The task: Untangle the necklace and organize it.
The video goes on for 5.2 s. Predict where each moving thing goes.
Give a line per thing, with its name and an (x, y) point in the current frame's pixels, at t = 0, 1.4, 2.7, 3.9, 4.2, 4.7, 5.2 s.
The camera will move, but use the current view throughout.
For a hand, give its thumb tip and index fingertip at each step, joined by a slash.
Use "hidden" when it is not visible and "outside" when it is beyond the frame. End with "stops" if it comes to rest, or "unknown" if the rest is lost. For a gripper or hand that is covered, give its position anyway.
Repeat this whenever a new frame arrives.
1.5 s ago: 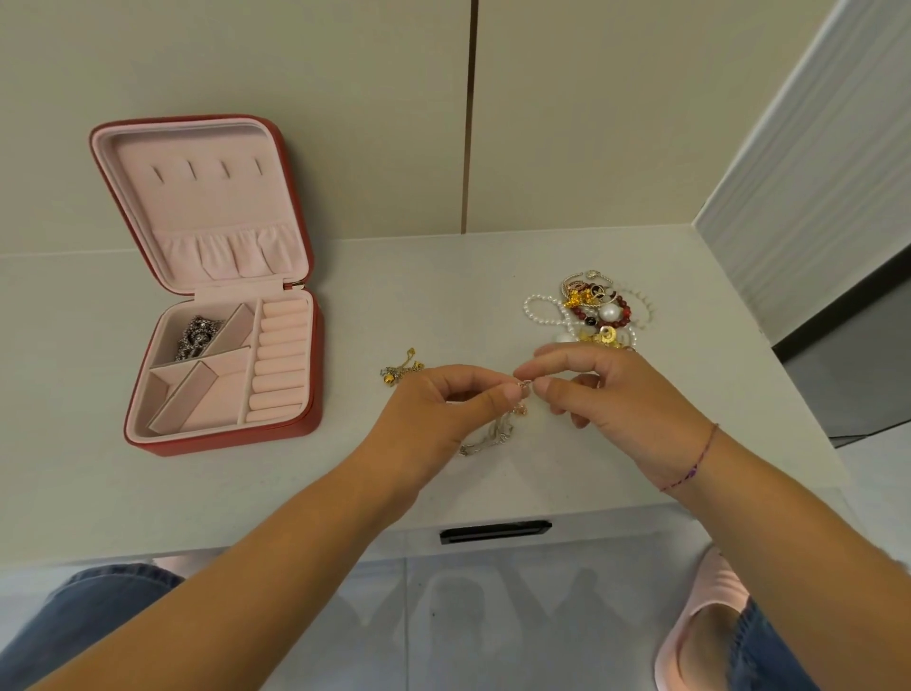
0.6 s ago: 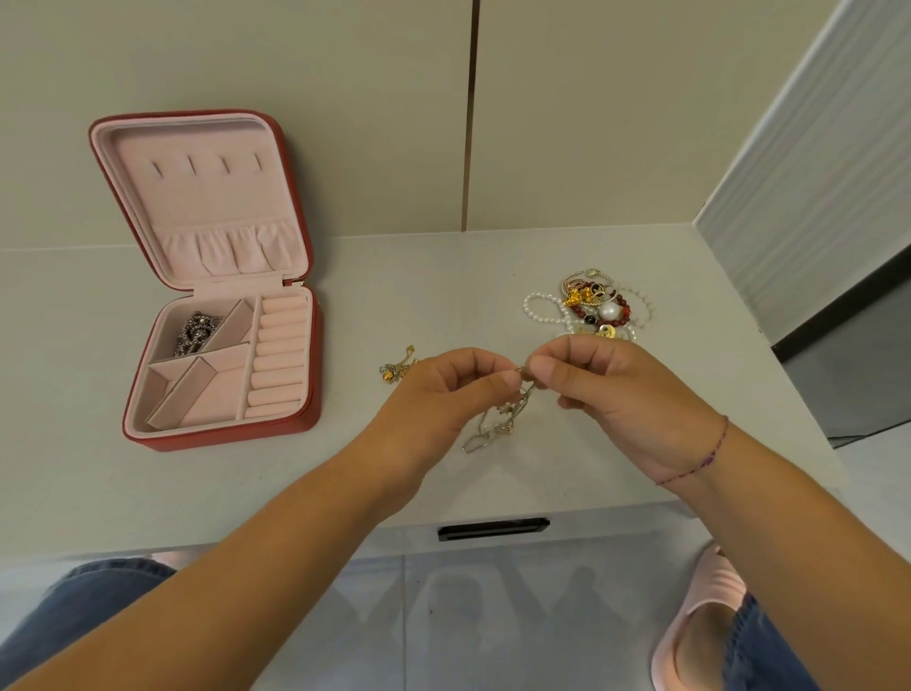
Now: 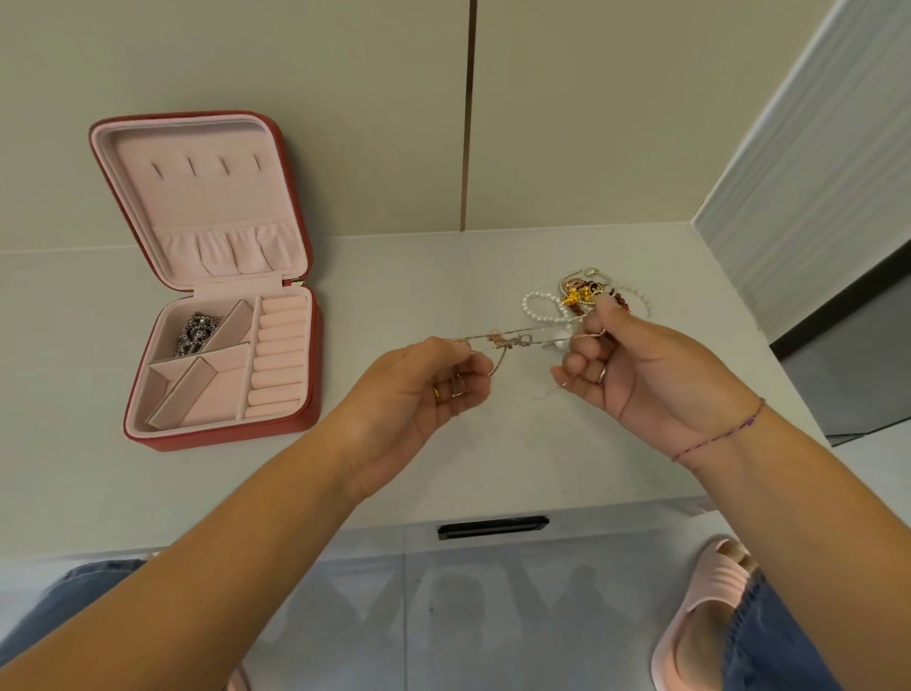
thin silver chain necklace with pendant: (512, 341) (526, 393) (535, 411) (507, 413) (510, 402) (521, 379) (517, 414)
left hand: (468, 353)/(484, 360) (425, 328)/(434, 330) (532, 391)/(552, 391) (457, 371)/(478, 394) (458, 380)/(475, 407) (511, 394)/(523, 354) (529, 385)/(532, 379)
right hand: (598, 293)/(593, 323) (574, 329)/(591, 364) (572, 324)/(504, 336) (528, 408)/(529, 406) (553, 353)/(546, 360) (552, 336)/(539, 353) (539, 348)/(530, 369)

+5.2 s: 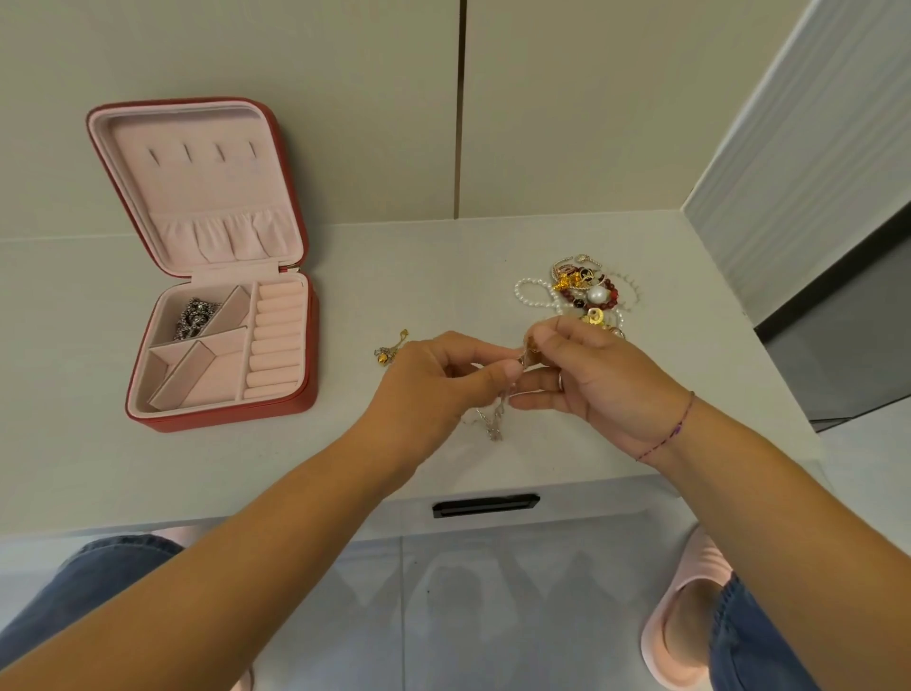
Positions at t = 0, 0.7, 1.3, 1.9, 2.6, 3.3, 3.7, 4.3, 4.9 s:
thin silver chain necklace with pendant: (507, 392) (506, 386) (508, 376) (529, 385) (528, 383) (516, 362) (510, 360) (517, 364) (507, 378)
left hand: (518, 363)/(521, 357) (494, 345)/(502, 356) (487, 331)/(490, 336) (487, 328)/(505, 284) (519, 400)/(529, 386) (492, 359)/(505, 337) (491, 347)/(497, 323) (509, 349)/(518, 355) (474, 320)/(500, 342)
right hand: (529, 329)/(520, 348) (542, 310)/(534, 330) (534, 329)/(537, 317) (510, 360)/(501, 356) (547, 313)/(528, 317) (519, 381)/(521, 337) (520, 358)/(516, 360) (527, 341)/(523, 363) (518, 363)/(509, 353)

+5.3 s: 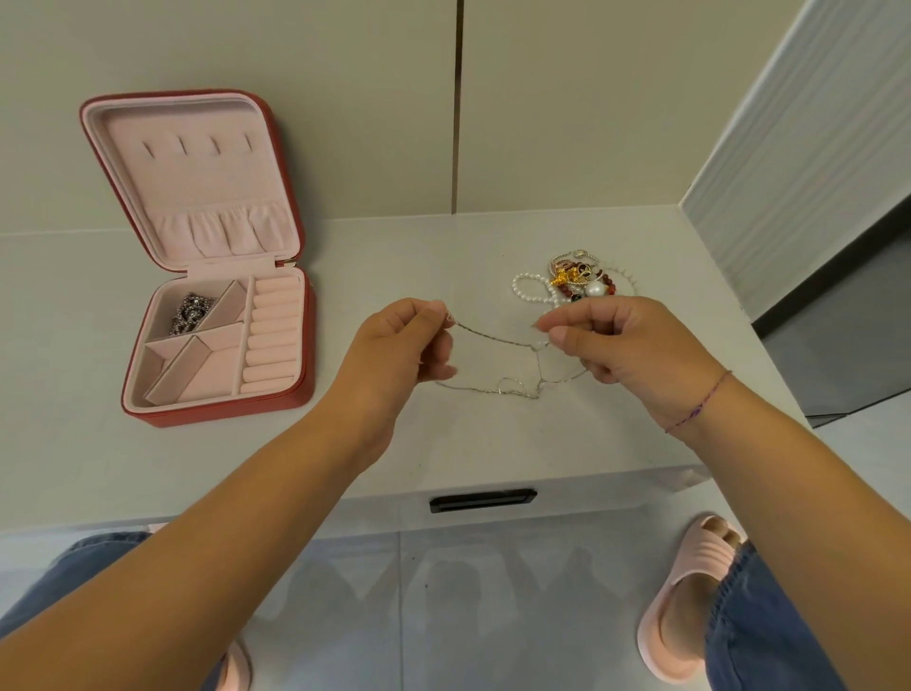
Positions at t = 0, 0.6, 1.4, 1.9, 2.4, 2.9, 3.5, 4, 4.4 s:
thin silver chain necklace with pendant: (527, 370) (524, 371) (540, 386) (523, 384) (515, 345) (510, 357) (497, 371) (506, 371) (509, 370)
left hand: (436, 305)/(454, 328) (440, 345)/(433, 376) (490, 353)/(500, 352) (510, 340)/(527, 355) (434, 325)/(447, 330) (455, 324)/(465, 324) (480, 325)/(489, 326) (478, 321)/(492, 326) (469, 314)/(484, 320)
right hand: (549, 331)/(536, 323) (597, 323)/(579, 306) (562, 329)/(533, 309) (554, 338)/(528, 321) (580, 332)/(565, 317) (576, 327)/(561, 320) (517, 375)/(509, 351) (520, 364)/(509, 358) (531, 340)/(531, 343)

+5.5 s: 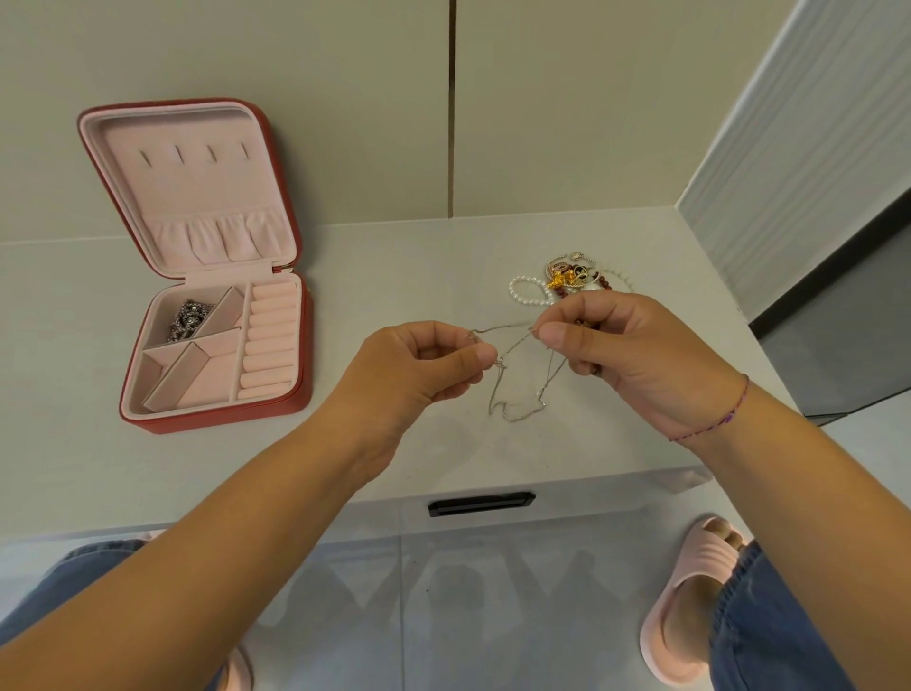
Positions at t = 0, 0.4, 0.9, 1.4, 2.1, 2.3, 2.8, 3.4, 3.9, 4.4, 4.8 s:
thin silver chain necklace with pendant: (512, 368) (514, 372) (509, 370) (509, 353) (499, 367) (500, 359) (496, 377) (498, 364) (504, 362) (514, 363) (520, 368)
left hand: (494, 352)/(490, 352) (483, 341)/(479, 346) (466, 327)/(463, 333) (460, 320)/(460, 325) (451, 305)/(457, 311) (451, 302)/(457, 307) (480, 298)/(487, 300) (483, 305)/(488, 305) (491, 333)/(482, 307) (506, 346)/(496, 306) (510, 353)/(495, 303)
right hand: (545, 338)/(531, 333) (536, 336)/(536, 334) (557, 335)/(556, 339) (577, 332)/(578, 338) (546, 382)/(534, 369) (537, 367)/(522, 351) (500, 366)/(492, 350) (490, 361)/(504, 368) (512, 337)/(518, 350) (519, 328)/(520, 338) (517, 332)/(519, 340)

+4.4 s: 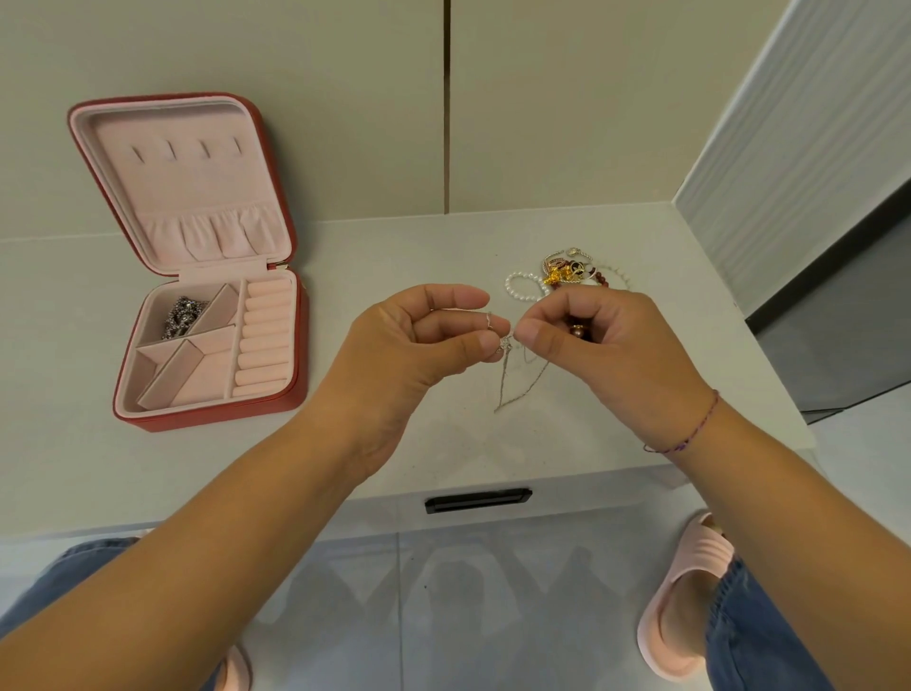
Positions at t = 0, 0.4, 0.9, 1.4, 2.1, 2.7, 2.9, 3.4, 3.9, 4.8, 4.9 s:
thin silver chain necklace with pendant: (510, 359) (515, 364) (511, 355) (513, 361) (511, 379) (518, 375) (525, 383) (497, 379) (495, 375) (511, 364) (510, 364)
left hand: (501, 341)/(492, 301) (505, 349)/(490, 299) (433, 335)/(460, 286) (396, 336)/(437, 356) (427, 369)/(442, 393) (529, 385)/(527, 346) (512, 376)/(521, 349) (505, 323)/(505, 331) (485, 303)/(490, 357) (504, 340)/(507, 332) (513, 344)/(513, 341)
right hand: (514, 324)/(515, 334) (512, 328)/(514, 336) (560, 286)/(549, 283) (596, 286)/(582, 274) (582, 363)/(542, 329) (530, 363)/(493, 342) (529, 372)/(494, 346) (508, 371)/(491, 352) (507, 344)/(490, 357) (526, 330)/(515, 331) (524, 328)/(517, 333)

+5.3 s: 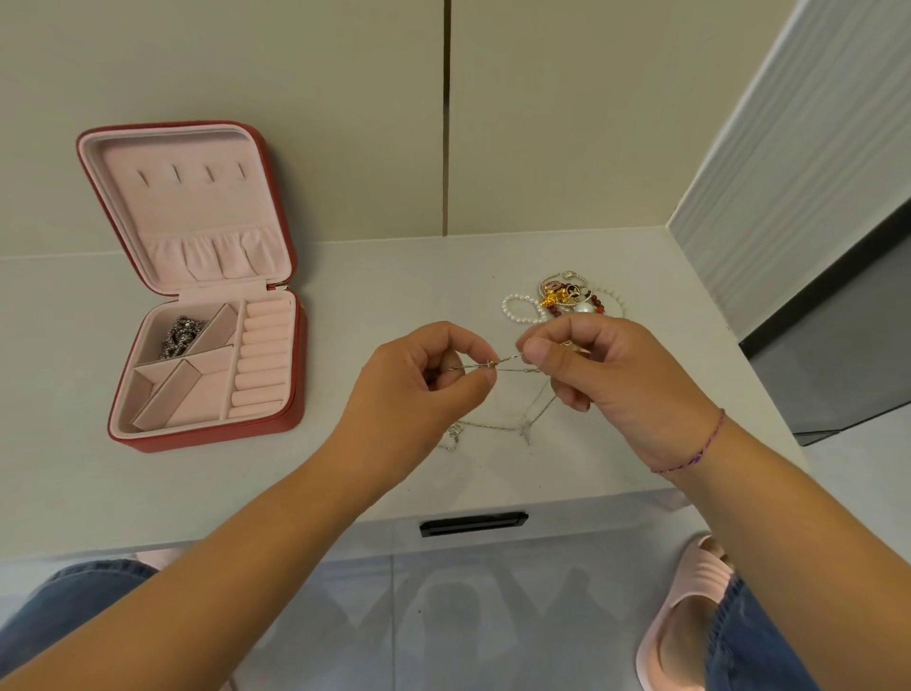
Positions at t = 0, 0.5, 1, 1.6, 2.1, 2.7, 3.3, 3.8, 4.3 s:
left hand: (492, 370)/(496, 363) (492, 382)/(499, 348) (506, 376)/(502, 388) (506, 367)/(507, 376) (485, 352)/(484, 366) (492, 349)/(510, 344) (512, 364)/(516, 359) (500, 351)/(506, 366) (498, 348)/(507, 366)
right hand: (521, 341)/(518, 353) (530, 334)/(532, 350) (538, 327)/(538, 348) (507, 377)/(502, 371) (527, 361)/(525, 360) (546, 332)/(518, 349) (537, 339)/(511, 362) (493, 404)/(498, 354) (516, 363)/(495, 349)

